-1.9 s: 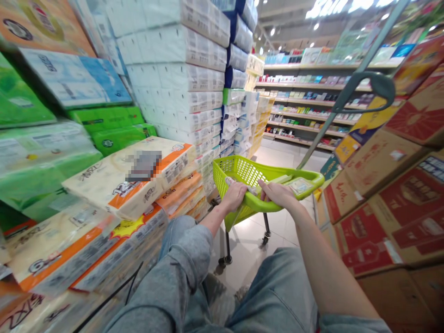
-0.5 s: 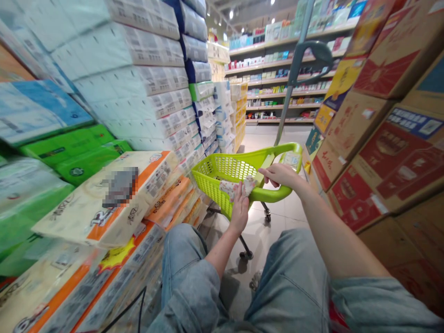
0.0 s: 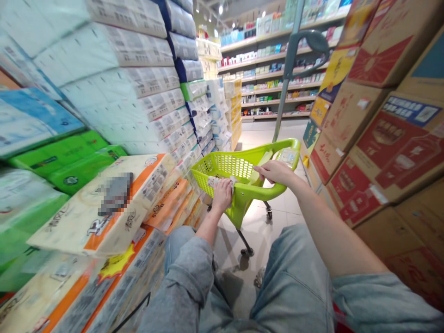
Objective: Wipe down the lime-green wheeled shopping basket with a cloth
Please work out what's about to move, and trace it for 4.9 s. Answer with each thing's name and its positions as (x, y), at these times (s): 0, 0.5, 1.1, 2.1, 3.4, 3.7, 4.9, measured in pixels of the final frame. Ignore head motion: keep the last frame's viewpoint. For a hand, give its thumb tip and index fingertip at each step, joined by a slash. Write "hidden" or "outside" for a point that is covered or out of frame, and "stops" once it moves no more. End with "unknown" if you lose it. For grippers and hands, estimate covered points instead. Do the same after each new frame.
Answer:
lime-green wheeled shopping basket: (239, 177) (238, 179) (242, 178) (254, 182) (248, 183) stops
patterned whitish cloth: (221, 182) (233, 191) (226, 190) (226, 198) (209, 197) (214, 200) (215, 192)
left hand: (229, 185)/(232, 180) (246, 189)/(244, 189) (235, 188)/(234, 188) (237, 198)/(238, 196) (215, 203)/(210, 197) (226, 200)/(221, 195) (224, 196)/(226, 191)
right hand: (254, 167)/(264, 180) (256, 173)/(266, 182) (256, 173)/(270, 185) (268, 179)/(277, 185) (257, 181)/(265, 187) (254, 183)/(262, 190) (259, 181)/(267, 188)

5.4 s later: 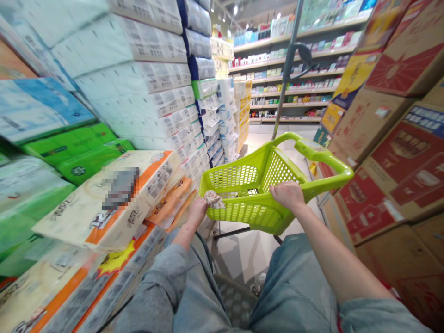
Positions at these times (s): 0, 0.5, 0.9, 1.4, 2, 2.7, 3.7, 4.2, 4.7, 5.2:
patterned whitish cloth: (222, 199) (225, 203) (228, 210) (209, 214) (212, 207) (215, 221) (214, 222) (221, 230) (210, 215) (225, 213)
right hand: (272, 186)/(279, 194) (263, 190)/(271, 196) (251, 197)/(258, 203) (253, 197)/(261, 203) (251, 197)/(259, 204) (249, 197)/(256, 204) (248, 198)/(255, 205) (249, 198)/(256, 205) stops

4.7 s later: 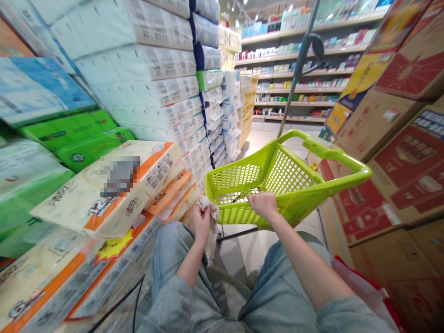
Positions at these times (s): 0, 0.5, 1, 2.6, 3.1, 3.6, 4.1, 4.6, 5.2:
patterned whitish cloth: (209, 209) (224, 207) (225, 210) (215, 200) (208, 197) (212, 202) (216, 207) (221, 213) (223, 215)
left hand: (209, 208)/(209, 207) (224, 210)/(223, 210) (228, 203)/(229, 205) (215, 200)/(214, 200) (201, 193)/(201, 197) unknown
right hand: (249, 195)/(256, 202) (251, 196)/(257, 204) (254, 196)/(260, 203) (250, 195)/(257, 203) (249, 196)/(256, 204) (257, 198)/(264, 205) (262, 197)/(268, 205) stops

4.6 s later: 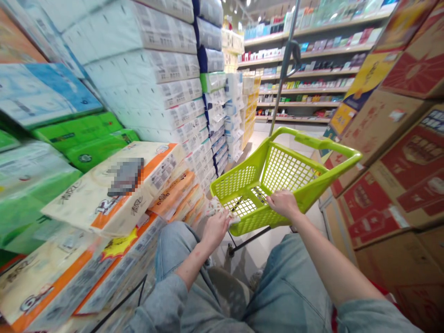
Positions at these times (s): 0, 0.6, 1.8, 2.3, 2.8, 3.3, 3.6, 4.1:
patterned whitish cloth: (223, 213) (225, 215) (221, 207) (219, 198) (226, 213) (219, 198) (222, 204) (223, 206)
left hand: (229, 218)/(229, 210) (229, 218)/(233, 216) (221, 205)/(223, 201) (216, 194)/(217, 190) (222, 212)/(225, 202) (216, 197)/(218, 191) (217, 207)/(217, 201) (223, 217)/(224, 217)
right hand: (267, 196)/(275, 204) (265, 195)/(272, 203) (244, 208)/(250, 215) (238, 215)/(246, 221) (242, 213)/(249, 220) stops

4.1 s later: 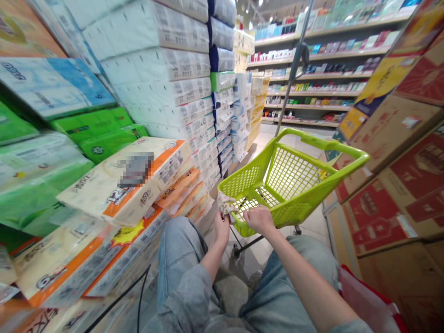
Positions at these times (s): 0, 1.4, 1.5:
patterned whitish cloth: (227, 204) (223, 214) (223, 215)

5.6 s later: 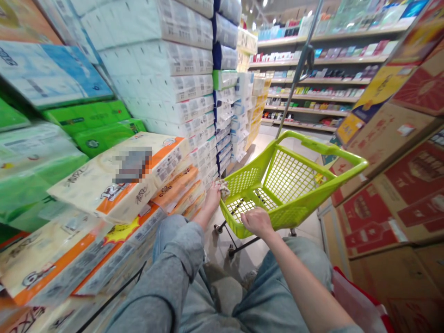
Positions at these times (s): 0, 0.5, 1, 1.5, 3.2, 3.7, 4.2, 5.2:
lime-green wheeled shopping basket: (273, 184) (273, 185) (269, 183) (264, 183) (251, 183) (251, 184) (247, 185) (247, 184)
patterned whitish cloth: (223, 189) (225, 190) (229, 193) (233, 198) (216, 216) (218, 217) stops
left hand: (220, 191)/(224, 188) (220, 192)/(221, 187) (223, 195)/(223, 194) (228, 201)/(228, 202) (220, 215)/(222, 215) (222, 218)/(222, 218) (219, 225)/(219, 223) (218, 230)/(221, 233)
right hand: (243, 214)/(248, 222) (249, 214)/(256, 223) (255, 204)/(263, 215) (244, 213)/(250, 221) (238, 220)/(245, 227) (240, 221)/(246, 228) (237, 221)/(244, 229) (240, 217)/(246, 225)

